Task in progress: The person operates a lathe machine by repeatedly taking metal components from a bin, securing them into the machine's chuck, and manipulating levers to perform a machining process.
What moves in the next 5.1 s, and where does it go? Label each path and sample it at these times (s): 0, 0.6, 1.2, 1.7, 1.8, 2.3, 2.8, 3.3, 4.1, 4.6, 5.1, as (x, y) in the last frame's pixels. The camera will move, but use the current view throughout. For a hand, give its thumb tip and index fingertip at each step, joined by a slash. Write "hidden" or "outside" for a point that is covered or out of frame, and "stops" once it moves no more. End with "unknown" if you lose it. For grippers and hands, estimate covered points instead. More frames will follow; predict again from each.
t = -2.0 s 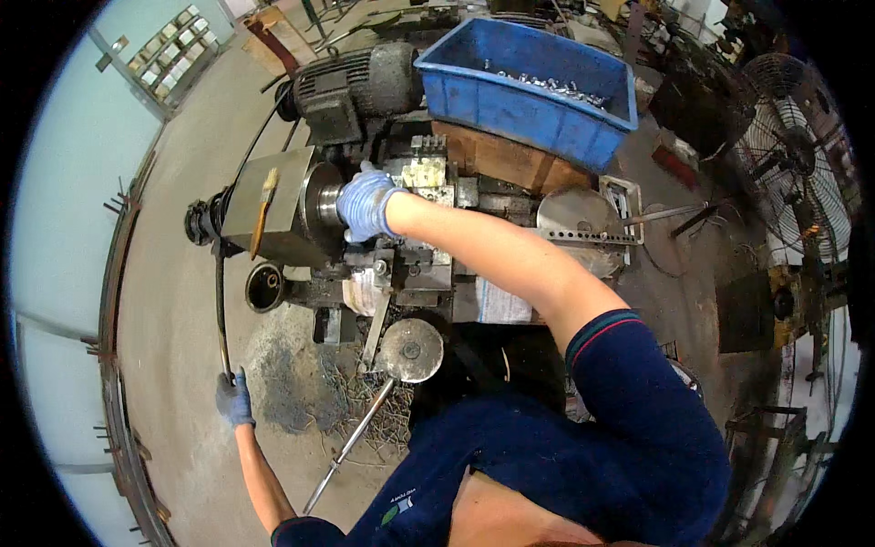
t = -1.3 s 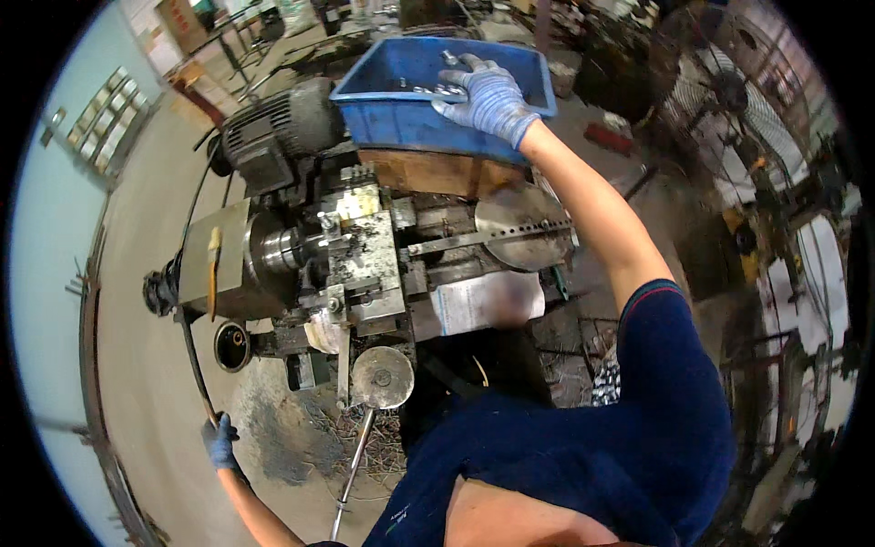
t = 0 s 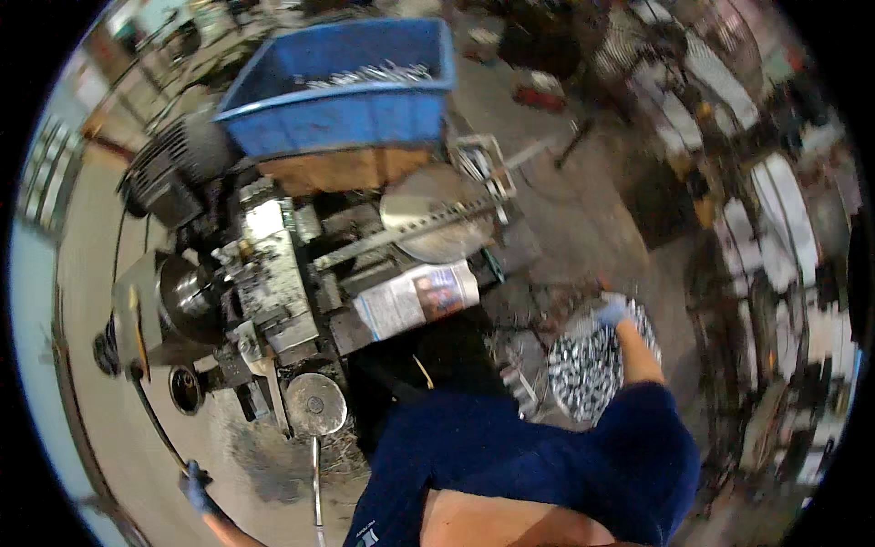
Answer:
long curved clamping lever: (159, 431) (195, 515) (195, 515) (195, 515) (193, 504) (186, 466) (157, 464) (170, 479) stops
steel lever on small disc: (317, 490) (317, 490) (317, 490) (317, 490) (317, 490) (317, 490) (317, 490) (317, 490) (317, 490) (314, 458) (314, 460)
steel lever on large disc: (530, 150) (530, 150) (530, 150) (530, 150) (530, 150) (530, 150) (530, 150) (530, 150) (536, 169) (571, 257) (564, 249)
small shiny metal fitting: hidden (583, 266) (286, 327) (242, 319) hidden hidden hidden (220, 278) stops
left hand: (190, 459)/(191, 463) (193, 449)/(177, 440) (270, 328)/(298, 326) (188, 394)/(192, 376) (167, 431)/(167, 420) (218, 487)/(208, 489) (178, 494)/(174, 493) (257, 403)/(249, 400) (317, 472)/(305, 458) (332, 458)/(322, 456) (329, 459)/(320, 454)
right hand: (590, 311)/(599, 306) (580, 263)/(578, 269) (321, 369)/(298, 351) (234, 348)/(240, 309) (224, 327)/(230, 287) (205, 310)/(200, 278) (219, 291)/(214, 265) (376, 237)/(386, 217) (544, 172)/(553, 156) (564, 257)/(579, 256) (550, 249)/(565, 233)

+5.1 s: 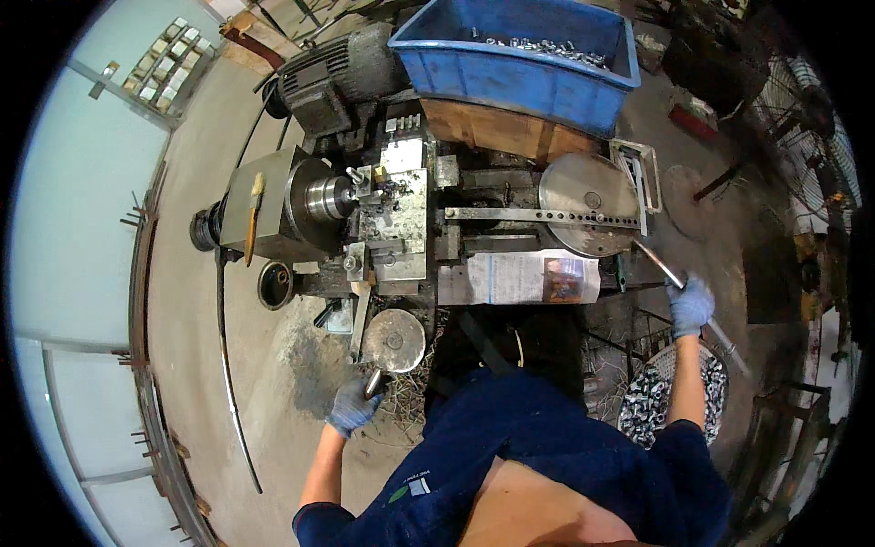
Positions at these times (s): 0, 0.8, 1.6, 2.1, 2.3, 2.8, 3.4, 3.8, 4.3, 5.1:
long curved clamping lever: (224, 356) (224, 356) (224, 356) (235, 336) (235, 328) (232, 316) (228, 286) (229, 319) (236, 337) (239, 343)
steel lever on small disc: (369, 390) (354, 422) stops
steel lever on large disc: (684, 290) (684, 186) stops
small shiny metal fitting: hidden hidden hidden hidden hidden hidden hidden hidden (507, 190) (376, 197)
left hand: (383, 395)/(377, 387) (321, 315)/(308, 305) (288, 304)/(285, 304) (260, 367)/(257, 375) (260, 367)/(257, 372) (248, 346)/(249, 346) (253, 335)/(255, 341) (245, 350)/(247, 354) (256, 353)/(256, 350) (265, 376)/(261, 379)
right hand: (671, 285)/(689, 275) (649, 262)/(667, 250) (409, 196)/(423, 170) (348, 228)/(348, 207) (335, 221)/(350, 196) (532, 63)/(551, 41) (676, 363)/(685, 372) (669, 356)/(679, 361) (507, 228)/(505, 203) (315, 217)/(342, 192)

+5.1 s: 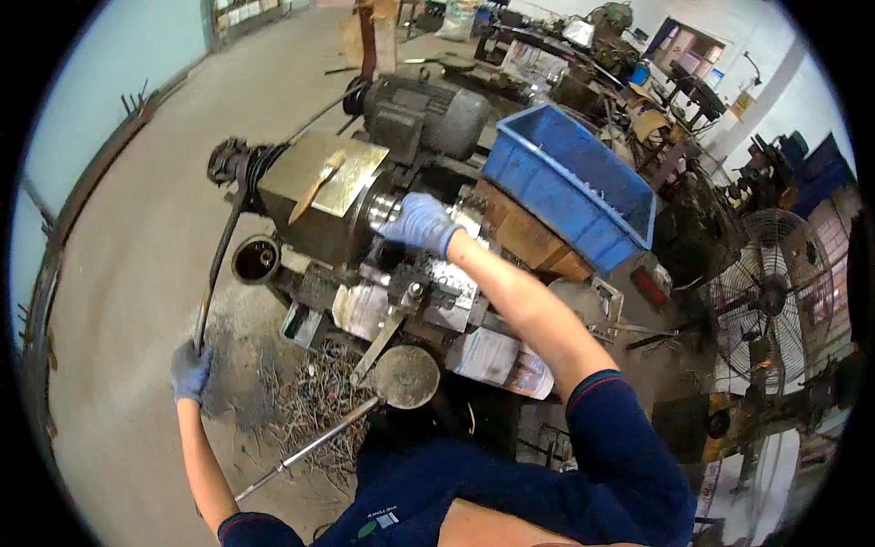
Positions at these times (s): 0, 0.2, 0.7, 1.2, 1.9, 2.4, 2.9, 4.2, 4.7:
long curved clamping lever: (206, 301) (206, 299) (169, 277) (181, 301) (181, 301) (181, 301) (181, 301) (181, 301) (186, 284)
steel lever on small disc: (309, 449) (309, 449) (309, 449) (309, 449) (309, 449) (336, 412) (335, 413) (317, 440) (317, 440)
steel lever on large disc: (643, 330) (643, 330) (643, 330) (643, 330) (639, 341) (618, 417) (623, 407) (653, 331) (653, 331)
lathe tool carriage: (448, 280) (448, 280) (448, 280) (448, 280) (448, 280) (448, 268) stops
small shiny metal fitting: (431, 243) (404, 233) (407, 230) stops
left hand: (207, 349)/(198, 349) (206, 348)/(199, 349) (152, 311)/(150, 310) (294, 325)/(287, 315) (298, 383)/(293, 367) (344, 421)/(332, 415) (336, 425)/(335, 414) (297, 328)/(288, 323) (176, 309)/(174, 298)
right hand: (373, 228)/(401, 221) (378, 211)/(409, 215) (386, 214)/(413, 206) (526, 244)/(538, 247) (641, 352)/(653, 340) (614, 421)/(622, 429) (617, 410)/(627, 411) (550, 282)/(555, 265) (413, 196)/(431, 185)

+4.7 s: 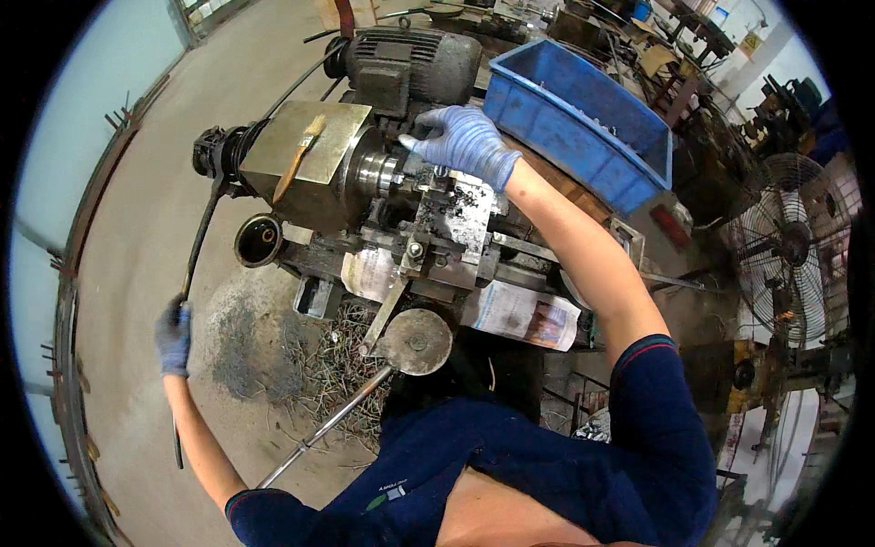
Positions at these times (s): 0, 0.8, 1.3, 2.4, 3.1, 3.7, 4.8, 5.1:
long curved clamping lever: (187, 280) (213, 293) (213, 255) (226, 224) (222, 266) (223, 343) (207, 311) (171, 294)
small shiny metal fitting: (406, 179) (511, 126) (567, 104) hidden hidden hidden hidden hidden
small shiny metal fitting: hidden hidden hidden hidden (638, 332) (496, 256) hidden hidden
left hand: (184, 306)/(181, 296) (220, 330)/(215, 336) (216, 300)/(213, 304) (236, 290)/(226, 292) (311, 255)/(312, 243) (486, 248)/(493, 260) (215, 346)/(204, 341) (166, 325)/(165, 323)
right hand: (400, 150)/(421, 135) (384, 215)/(404, 193) (566, 105)/(581, 104) (624, 429)/(632, 434) (641, 343)/(632, 344) (481, 309)/(487, 281) (365, 180)/(389, 171) (367, 174)/(394, 171)

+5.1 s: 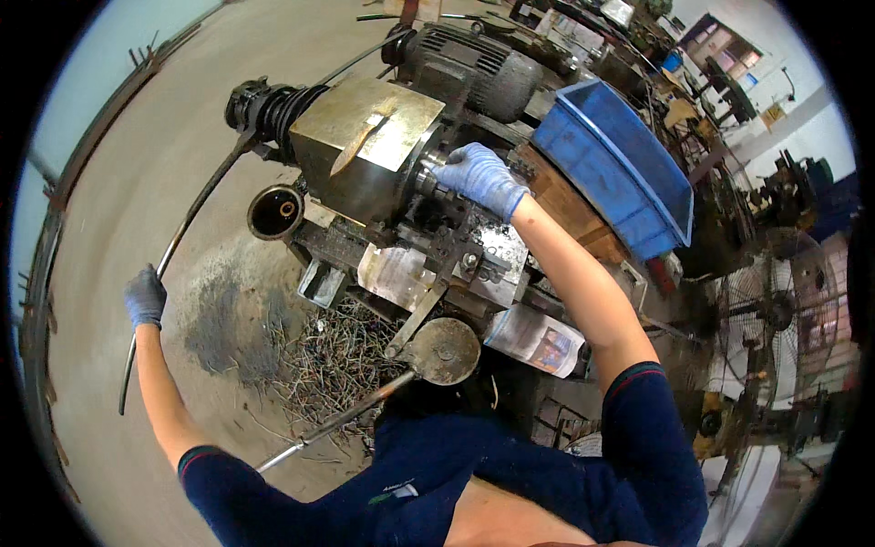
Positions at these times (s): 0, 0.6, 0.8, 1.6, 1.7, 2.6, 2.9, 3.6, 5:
long curved clamping lever: (174, 246) (199, 255) (199, 255) (199, 255) (199, 255) (199, 255) (199, 255) (199, 255) (219, 204)
steel lever on small disc: (336, 421) (336, 421) (336, 421) (363, 382) (361, 382) (357, 396) (349, 410) stops
steel lever on large disc: (670, 330) (670, 330) (670, 330) (639, 390) (632, 400) (657, 324) (667, 325) stops
small black switch handle: hidden (312, 278) (299, 270) (337, 275) (337, 275) (337, 275) (299, 273) (310, 274) hidden
left hand: (156, 278)/(155, 276) (316, 283)/(310, 279) (286, 267)/(286, 261) (370, 392)/(358, 384) (367, 392)/(356, 384) (369, 386)/(368, 377) (300, 288)/(288, 275) (309, 282)/(300, 276) (206, 256)/(203, 258)
right hand: (427, 171)/(449, 174) (596, 246)/(602, 246) (630, 294)/(636, 292) (629, 384)/(638, 389) (623, 393)/(630, 401) (646, 320)/(663, 315) (609, 351)/(630, 344) (623, 306)/(631, 302) (678, 214)/(685, 204)

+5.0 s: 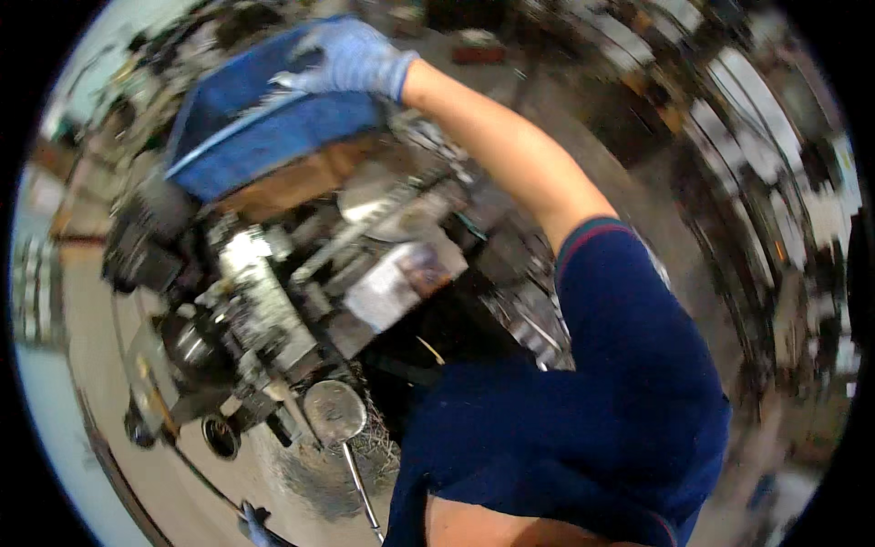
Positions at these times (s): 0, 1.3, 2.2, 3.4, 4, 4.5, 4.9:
long curved clamping lever: (205, 481) (195, 464) (232, 501) (230, 517) stops
steel lever on small disc: (362, 492) (362, 492) (362, 492) (362, 492) (362, 492) (357, 461) (354, 458)
steel lever on large disc: (482, 111) (482, 111) (482, 111) (482, 111) (489, 110) (546, 184) (553, 203)
small shiny metal fitting: hidden (587, 199) hidden (223, 312) stops
left hand: (241, 502)/(243, 503) (235, 505)/(250, 501) (271, 509)/(267, 507) (283, 439)/(275, 438) (297, 455)/(289, 450) (373, 455)/(364, 450) (369, 456)/(363, 445)
right hand: (290, 91)/(303, 59) (619, 194)/(598, 197) (229, 355)/(223, 323) (273, 227)/(294, 216) (496, 122)/(493, 95) (531, 187)/(547, 177) (534, 208)/(552, 201)

